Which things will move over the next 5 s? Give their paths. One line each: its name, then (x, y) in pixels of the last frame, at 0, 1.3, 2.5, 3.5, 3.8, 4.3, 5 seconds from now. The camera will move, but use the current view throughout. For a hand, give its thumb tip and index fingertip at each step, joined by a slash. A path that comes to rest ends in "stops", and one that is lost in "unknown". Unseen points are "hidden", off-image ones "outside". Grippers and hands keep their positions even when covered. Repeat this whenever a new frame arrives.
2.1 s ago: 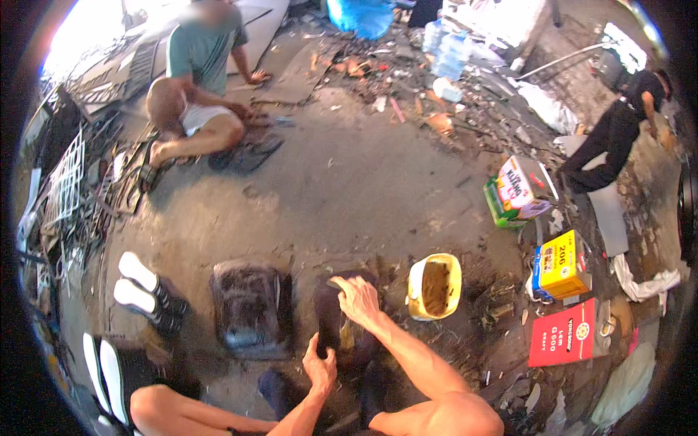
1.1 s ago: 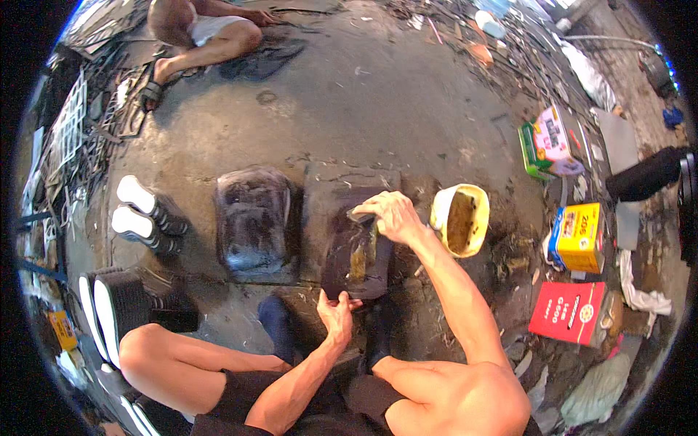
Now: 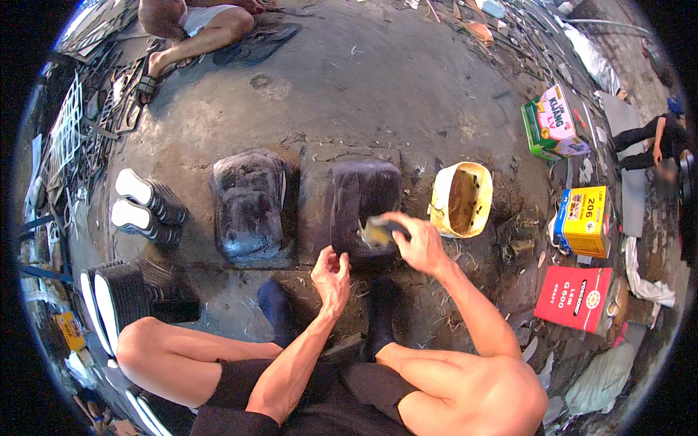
flat glue scraper: (383, 229) (470, 199) (354, 244) (364, 231) (388, 221) (469, 187) (377, 185)
dark rubber sheet: (365, 207) (377, 204) (337, 171) (250, 201) stops
left hand: (345, 254)/(338, 248) (347, 225)/(323, 216) (309, 194)/(304, 179) (327, 253)/(310, 240) (321, 258)/(302, 243) (361, 269)/(354, 249) (361, 264)/(349, 252)
right hand: (396, 234)/(386, 217) (470, 213)/(476, 188) (375, 250)/(362, 235) (369, 232)/(367, 222) (391, 218)/(391, 205) (476, 190)/(480, 183) (377, 188)/(388, 175)

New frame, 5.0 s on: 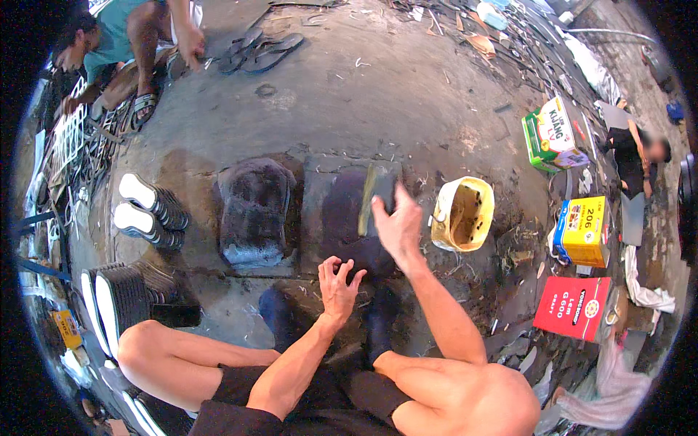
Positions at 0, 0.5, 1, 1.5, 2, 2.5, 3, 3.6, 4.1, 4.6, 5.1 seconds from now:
flat glue scraper: (377, 198) (341, 223) (368, 218) (348, 264) (465, 208) (447, 244) (459, 210) (491, 211) (478, 168) (378, 223) (316, 218)
dark insole-shaped piece: (356, 213) (356, 213) (356, 213) (356, 213) (356, 213) (367, 202) (233, 223) (236, 210) stops
left hand: (361, 274)/(349, 263) (366, 294)/(350, 263) (366, 293)/(351, 259) (317, 266)/(315, 256) (347, 261)/(341, 256) (364, 220)/(360, 214) (224, 256)/(216, 256) (349, 259)/(319, 240) (342, 257)/(320, 240) (345, 254)/(329, 242) (346, 256)/(331, 240)
right hand: (378, 201)/(389, 189) (357, 212)/(339, 213) (383, 220)/(368, 210) (364, 268)/(349, 259) (466, 233)/(473, 206) (454, 251)/(454, 232) (460, 219)/(466, 199) (497, 212)/(493, 209) (483, 172)/(481, 148) (380, 216)/(390, 202) (335, 218)/(318, 212)

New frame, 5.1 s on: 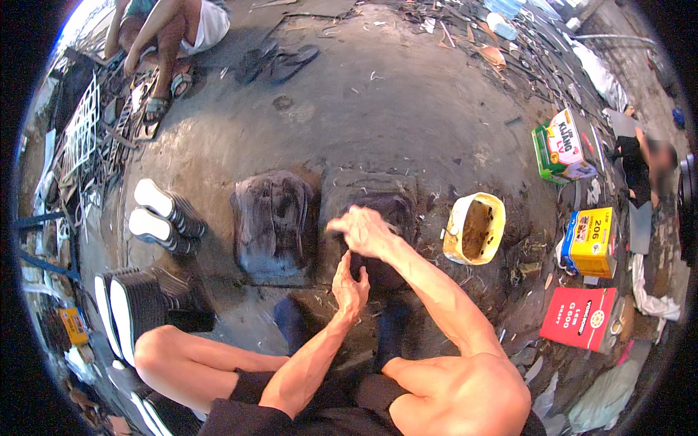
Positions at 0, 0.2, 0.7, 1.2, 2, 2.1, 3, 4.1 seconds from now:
flat glue scraper: (336, 229) (382, 205) (394, 216) (385, 204) (397, 204) (385, 204) (366, 214) (468, 267)
dark rubber sheet: (377, 238) (375, 242) (375, 243) (373, 246) (380, 234) (378, 235) (381, 229) (377, 223)
left hand: (364, 267)/(349, 251) (360, 266)/(343, 256) (356, 280)/(345, 270) (353, 286)/(340, 271) (358, 268)/(347, 253) (358, 265)/(346, 248) (362, 266)/(352, 252) (350, 243)/(343, 227)
right hand: (355, 230)/(338, 223) (388, 218)/(372, 205) (412, 226)/(395, 217) (389, 217)/(383, 203) (407, 212)/(394, 200) (400, 209)/(387, 198) (378, 223)/(364, 212) (475, 274)/(476, 256)

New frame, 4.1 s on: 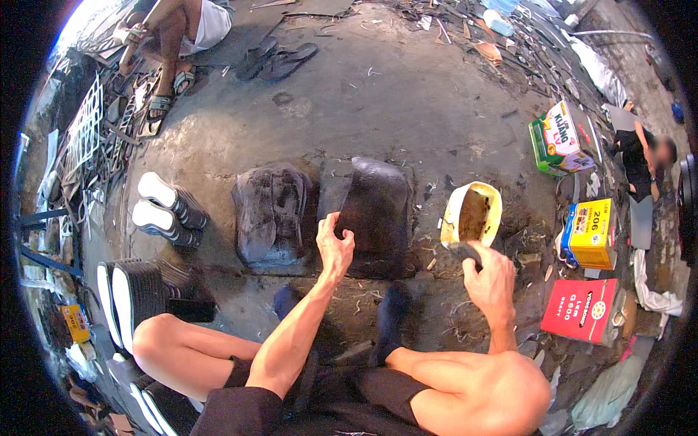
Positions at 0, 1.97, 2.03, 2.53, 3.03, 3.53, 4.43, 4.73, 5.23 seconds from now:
flat glue scraper: (465, 252) (380, 189) (366, 191) (352, 224) (385, 237) (380, 257) (359, 257) (467, 206) (502, 216)
dark rubber sheet: (375, 213) (275, 211) (275, 211) (275, 211) (275, 211) (275, 211) (275, 211) (275, 211) hidden
dark rubber sheet: hidden (376, 231) (374, 232) (375, 231) (372, 225) (374, 214) (379, 212) (379, 212) (278, 197)
left hand: (348, 231)/(342, 216) (356, 255)/(345, 236) (356, 256)/(345, 237) (352, 255)/(350, 260) (351, 259)/(351, 256) (348, 246)/(339, 238) (332, 238)/(333, 230) (364, 238)/(342, 222) (258, 226)/(250, 212)
right hand: (471, 259)/(472, 241) (385, 198)/(386, 184) (371, 203)/(366, 190) (372, 225)/(355, 221) (406, 234)/(390, 227) (397, 259)/(382, 248) (376, 258)/(361, 248) (463, 225)/(468, 202) (508, 225)/(514, 208)

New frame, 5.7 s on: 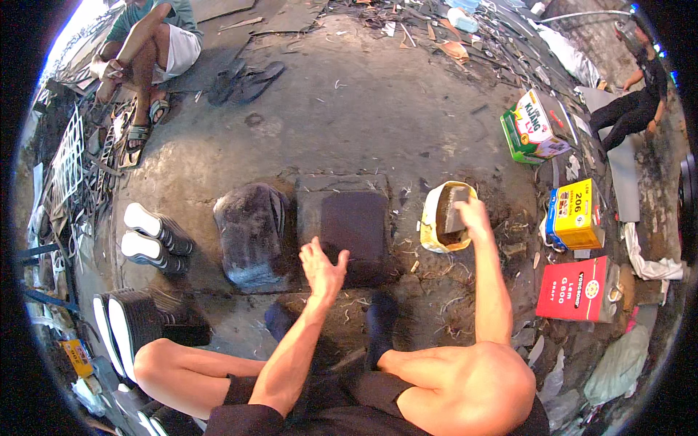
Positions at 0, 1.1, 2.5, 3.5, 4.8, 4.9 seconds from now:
flat glue scraper: (457, 209) (317, 223) (327, 224) (350, 224) (354, 255) (363, 245)
left hand: (334, 254)/(309, 239) (338, 262)/(326, 251) (342, 274)/(327, 262) (333, 265)/(324, 259) (320, 257)/(324, 252) (323, 255)/(324, 251)
right hand: (456, 202)/(454, 199) (334, 228)/(321, 220) (343, 223)/(327, 219) (367, 230)/(352, 224) (368, 263)/(360, 249) (376, 255)/(371, 241)

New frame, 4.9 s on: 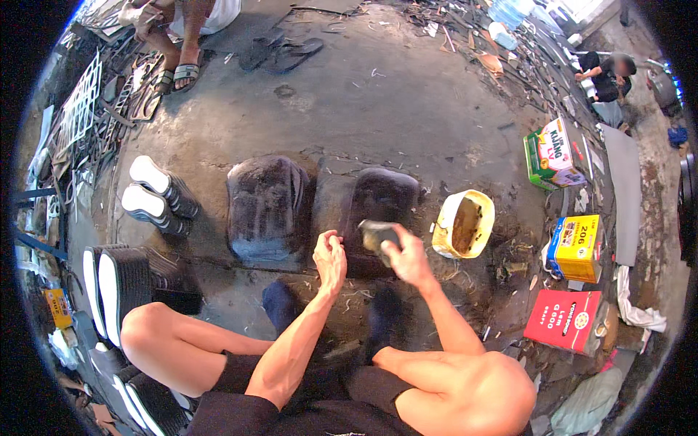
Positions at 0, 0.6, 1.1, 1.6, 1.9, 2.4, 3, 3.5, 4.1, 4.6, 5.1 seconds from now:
flat glue scraper: (378, 235) (477, 258) (404, 252) (392, 255) (398, 250) (476, 215) (480, 253) (378, 211) (372, 195) (381, 182) (361, 271)
dark rubber sheet: (377, 218) (382, 217) (386, 215) (364, 180) (266, 181) (269, 203) stops
left hand: (335, 238)/(337, 234) (372, 229)/(350, 217) (371, 235)/(353, 228) (335, 170)/(334, 160) (241, 206)/(233, 197) (378, 248)/(361, 224) (366, 280)/(370, 243) (367, 278)/(365, 251) (363, 277)/(364, 253) (362, 275)/(365, 246) (326, 268)/(324, 256)
right hand: (390, 248)/(387, 232) (481, 266)/(483, 249) (409, 263)/(410, 249) (397, 266)/(397, 253) (405, 259)/(405, 245) (476, 214)/(484, 207) (485, 247)/(484, 247) (382, 203)/(391, 199) (386, 197)/(371, 195) (388, 188)/(381, 175) (376, 276)/(361, 266)

